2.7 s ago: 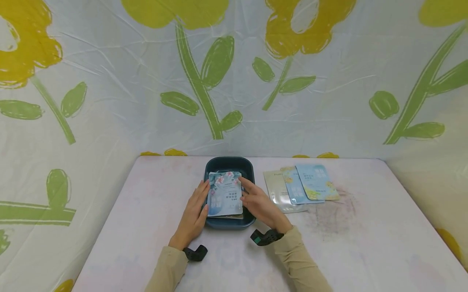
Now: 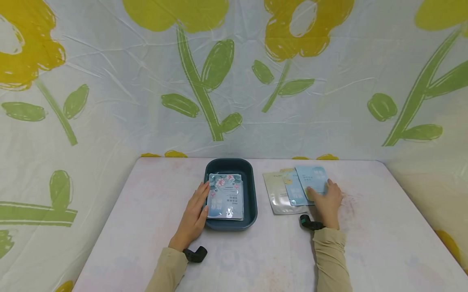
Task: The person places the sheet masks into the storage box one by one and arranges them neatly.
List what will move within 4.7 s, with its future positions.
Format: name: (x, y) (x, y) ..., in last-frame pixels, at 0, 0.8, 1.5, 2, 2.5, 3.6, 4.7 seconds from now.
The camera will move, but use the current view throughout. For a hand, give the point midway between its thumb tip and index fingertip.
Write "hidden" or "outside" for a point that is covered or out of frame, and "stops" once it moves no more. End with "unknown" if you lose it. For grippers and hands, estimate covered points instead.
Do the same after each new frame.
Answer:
light blue and yellow sheet mask packet: (314, 182) (317, 184) (318, 187) (313, 188) (305, 186) (279, 175) (251, 179)
right hand: (329, 185) (333, 189) (342, 186) (334, 188) (326, 186) (298, 182) (270, 183)

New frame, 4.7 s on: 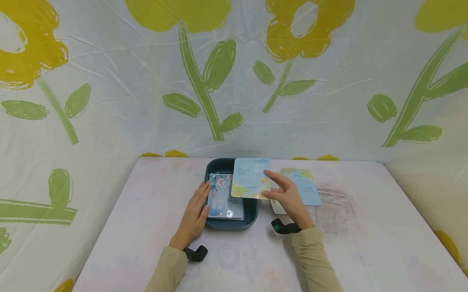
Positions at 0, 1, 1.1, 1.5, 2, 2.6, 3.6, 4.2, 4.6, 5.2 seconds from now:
light blue and yellow sheet mask packet: (252, 178) (226, 192) (227, 192) (225, 194) stops
right hand: (271, 182) (245, 194) (244, 195) (240, 198) (243, 194) (248, 186) (303, 172) (314, 183) (313, 187) (318, 191)

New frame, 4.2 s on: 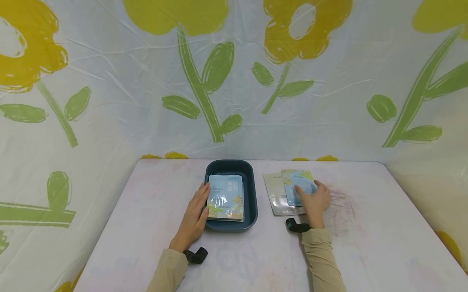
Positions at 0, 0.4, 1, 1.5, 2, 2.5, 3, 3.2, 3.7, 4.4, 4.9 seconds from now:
light blue and yellow sheet mask packet: (301, 187) (301, 187) (302, 188) (301, 190) (306, 189) (307, 188) (303, 186) (302, 183) (290, 180) (270, 177) (253, 180)
right hand: (314, 184) (313, 188) (318, 191) (322, 193) (327, 191) (329, 187) (327, 184) (325, 181) (313, 180) (293, 176) (274, 180)

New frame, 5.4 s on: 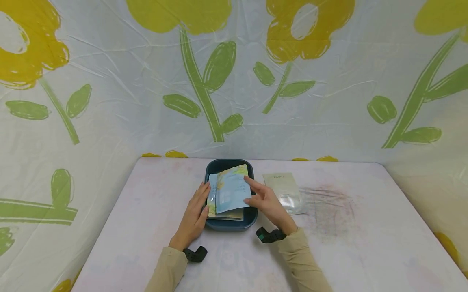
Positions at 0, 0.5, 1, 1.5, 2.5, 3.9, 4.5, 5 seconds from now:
light blue and yellow sheet mask packet: (233, 189) (232, 192) (226, 195) stops
right hand: (252, 188) (247, 192) (244, 193) (248, 185) (295, 174) (292, 190) (297, 192) (299, 187)

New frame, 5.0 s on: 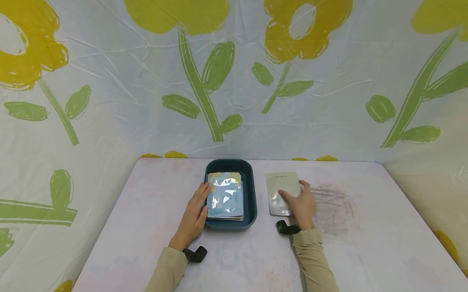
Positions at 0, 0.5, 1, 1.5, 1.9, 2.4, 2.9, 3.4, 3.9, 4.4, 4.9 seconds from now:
silver sheet mask packet: (284, 193) (281, 195) (281, 193) (283, 189) (279, 183) (265, 180) (246, 184) (231, 188) (226, 193) (226, 196) (225, 197)
right hand: (298, 187) (298, 184) (300, 183) (302, 178) (299, 174) (286, 173) (267, 179) (250, 183) (245, 185) (242, 182) (225, 197)

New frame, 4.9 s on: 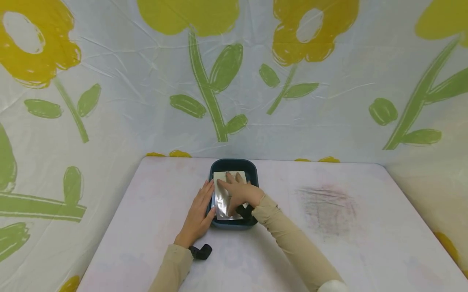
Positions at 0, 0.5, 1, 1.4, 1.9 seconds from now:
right hand: (230, 196) (225, 194) (223, 191) (225, 179) unknown

